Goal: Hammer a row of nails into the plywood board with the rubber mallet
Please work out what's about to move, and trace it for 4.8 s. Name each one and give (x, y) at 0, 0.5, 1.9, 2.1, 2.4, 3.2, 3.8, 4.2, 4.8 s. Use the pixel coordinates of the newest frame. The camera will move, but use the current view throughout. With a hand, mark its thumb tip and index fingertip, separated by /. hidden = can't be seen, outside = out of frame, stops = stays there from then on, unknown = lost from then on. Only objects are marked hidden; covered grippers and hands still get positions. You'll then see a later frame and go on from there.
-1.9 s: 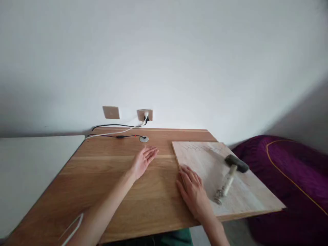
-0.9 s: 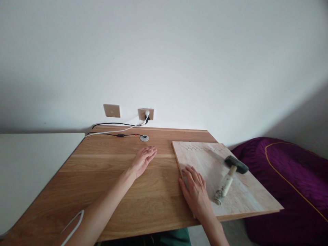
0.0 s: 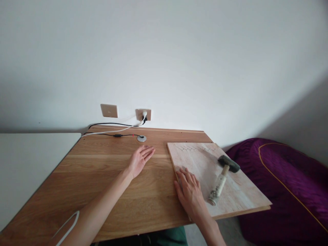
plywood board: (212, 176) (198, 180) (155, 190) (152, 191) stops
left hand: (144, 146)/(147, 147) (127, 138)/(145, 137) (119, 134)/(133, 140) (127, 138)/(135, 144) (137, 154)/(138, 152) (126, 161)/(129, 161) (123, 159)/(126, 161) (127, 158)/(125, 161) (126, 160)/(128, 160)
right hand: (178, 181)/(175, 172) (157, 194)/(156, 179) (71, 237)/(93, 198) (73, 235)/(92, 200) (150, 168)/(147, 163) (170, 152)/(172, 156) (171, 152)/(170, 155) (158, 159)/(159, 161) (152, 160)/(153, 163)

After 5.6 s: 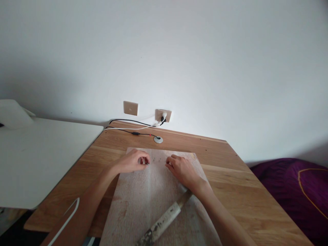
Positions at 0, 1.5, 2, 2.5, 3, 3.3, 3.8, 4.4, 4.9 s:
small metal nail: hidden hidden hidden (161, 159) (167, 163) (159, 187) stops
left hand: (145, 165)/(148, 166) (146, 170)/(147, 169) (148, 159)/(151, 158) (150, 158)/(147, 160) (154, 160)/(155, 159) (152, 159)/(156, 161) (155, 158)/(153, 160) stops
right hand: (168, 164)/(167, 166) (166, 168)/(166, 168) (160, 158)/(161, 161) (163, 159)/(160, 161) (164, 164)/(161, 165) (171, 156)/(170, 157) (167, 158)/(167, 160) (170, 159)/(165, 162) (170, 165)/(162, 165)

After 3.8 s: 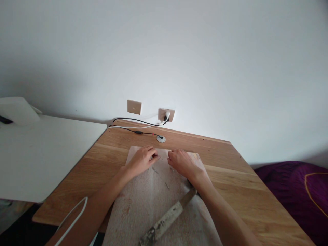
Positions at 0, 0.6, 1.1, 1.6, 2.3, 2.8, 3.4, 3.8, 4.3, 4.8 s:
plywood board: (166, 194) (166, 194) (166, 194) (166, 194) (166, 194) (166, 194) (166, 194) (166, 194) (166, 194) (146, 192)
small metal nail: hidden (168, 158) (170, 162) (172, 170) (172, 170) (172, 170) (172, 170) (172, 170) (172, 170) hidden
small metal nail: hidden hidden hidden (175, 159) (145, 189) stops
small metal nail: hidden hidden hidden hidden (182, 161) (181, 159) (165, 177) (152, 193) stops
left hand: (158, 157)/(156, 159) (158, 159)/(157, 159) (158, 158)/(158, 159) (158, 158)/(158, 159) (159, 158)/(158, 160) (159, 159)/(157, 160) (159, 159)/(158, 160) (159, 158)/(158, 160) (143, 199)/(150, 187) (116, 204)/(124, 181)
right hand: (170, 157)/(170, 160) (173, 158)/(168, 161) (173, 164)/(165, 164) (177, 158)/(178, 163) (181, 153)/(182, 155) (183, 159)/(180, 160) (173, 161)/(171, 158) (188, 154)/(191, 160) (217, 193)/(213, 184) (196, 207)/(194, 196)

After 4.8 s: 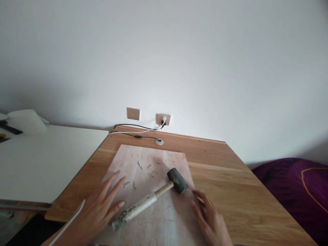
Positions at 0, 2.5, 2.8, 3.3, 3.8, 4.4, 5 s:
plywood board: (147, 191) (129, 181) (145, 190) (165, 197) stops
right hand: (193, 202)/(191, 193) (169, 201)/(166, 190) (196, 205)/(193, 196) (223, 210)/(220, 203) (216, 203)/(213, 198) (216, 201)/(212, 196) (217, 200)/(214, 197)

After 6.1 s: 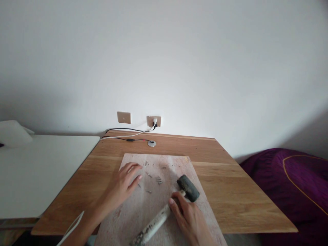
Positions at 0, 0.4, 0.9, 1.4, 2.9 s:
rubber mallet: (170, 206) (191, 205) (192, 209) (190, 211) (201, 176)
small metal nail: (163, 168) (170, 164) (178, 160) (179, 162) (179, 165)
left hand: (139, 175)/(143, 169) (163, 167)/(166, 171) (179, 162)/(180, 161) (180, 165)/(182, 164) (177, 167)/(180, 166)
right hand: (170, 199)/(168, 202) (190, 201)/(190, 203) (190, 197)/(181, 198) (189, 199)/(182, 197) (195, 170)/(194, 168)

